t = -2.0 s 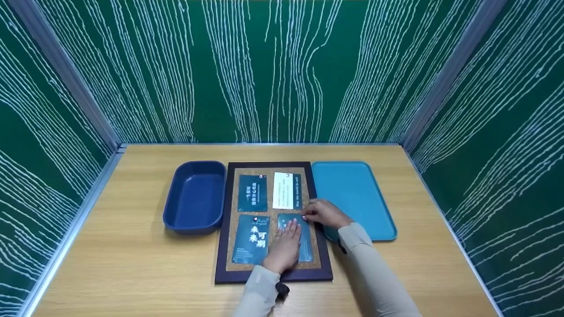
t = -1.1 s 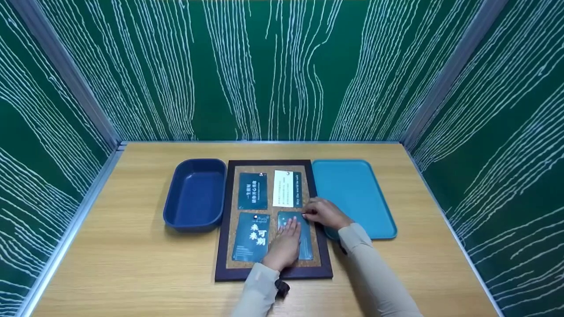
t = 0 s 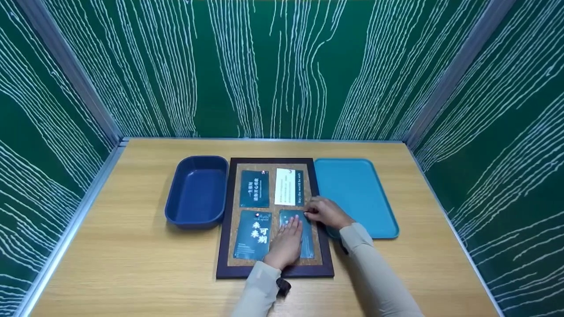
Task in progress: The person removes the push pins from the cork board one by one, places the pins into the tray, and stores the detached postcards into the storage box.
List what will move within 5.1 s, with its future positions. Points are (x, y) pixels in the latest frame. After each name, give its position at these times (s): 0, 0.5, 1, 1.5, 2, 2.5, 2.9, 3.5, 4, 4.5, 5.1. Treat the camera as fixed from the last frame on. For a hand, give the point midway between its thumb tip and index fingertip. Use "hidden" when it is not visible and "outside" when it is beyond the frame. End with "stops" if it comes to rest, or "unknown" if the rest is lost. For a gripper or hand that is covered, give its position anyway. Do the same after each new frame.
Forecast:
small metal push pin: (306, 213) (306, 213) (306, 213) (306, 212) (306, 212) (305, 211) (309, 207) (318, 199) (329, 193) (337, 189) (344, 188)
right hand: (315, 210) (314, 211) (314, 211) (314, 211) (316, 209) (316, 208) (319, 205) (328, 198) (339, 192) (347, 188) (354, 187)

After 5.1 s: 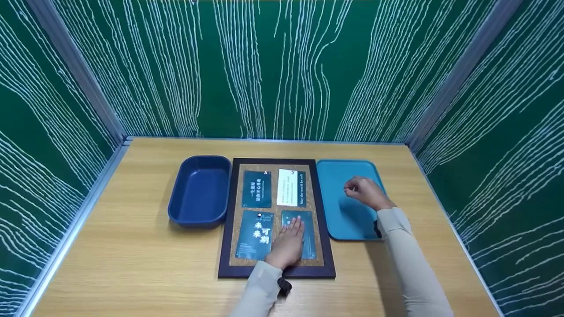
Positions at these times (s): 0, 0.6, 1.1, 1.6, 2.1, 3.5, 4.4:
small metal push pin: (345, 189) (354, 187) (357, 187) (358, 185) (358, 183) (360, 182) (348, 201)
right hand: (355, 189) (364, 187) (367, 186) stops

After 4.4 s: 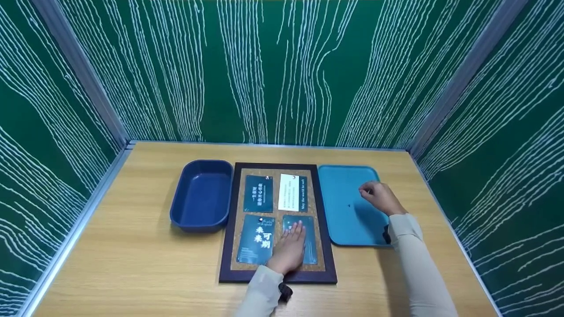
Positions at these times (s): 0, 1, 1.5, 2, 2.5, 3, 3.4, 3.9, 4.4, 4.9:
right hand: (370, 189) (360, 195) (348, 197) (335, 207) (329, 214) (329, 213) (329, 213) (330, 212) (330, 213) (324, 217)

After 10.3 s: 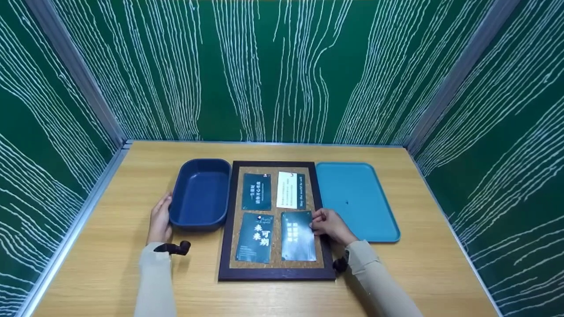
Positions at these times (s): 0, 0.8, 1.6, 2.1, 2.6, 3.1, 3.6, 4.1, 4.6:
teal postcard with two columns of white Chinese text: (298, 236) (298, 236) (298, 234) (296, 231) (292, 217) (275, 196) (254, 186) (235, 185) (219, 187)
right hand: (323, 220) (322, 219) (322, 219) (320, 212) (316, 198) (302, 181) (282, 173) (265, 170) (249, 172)

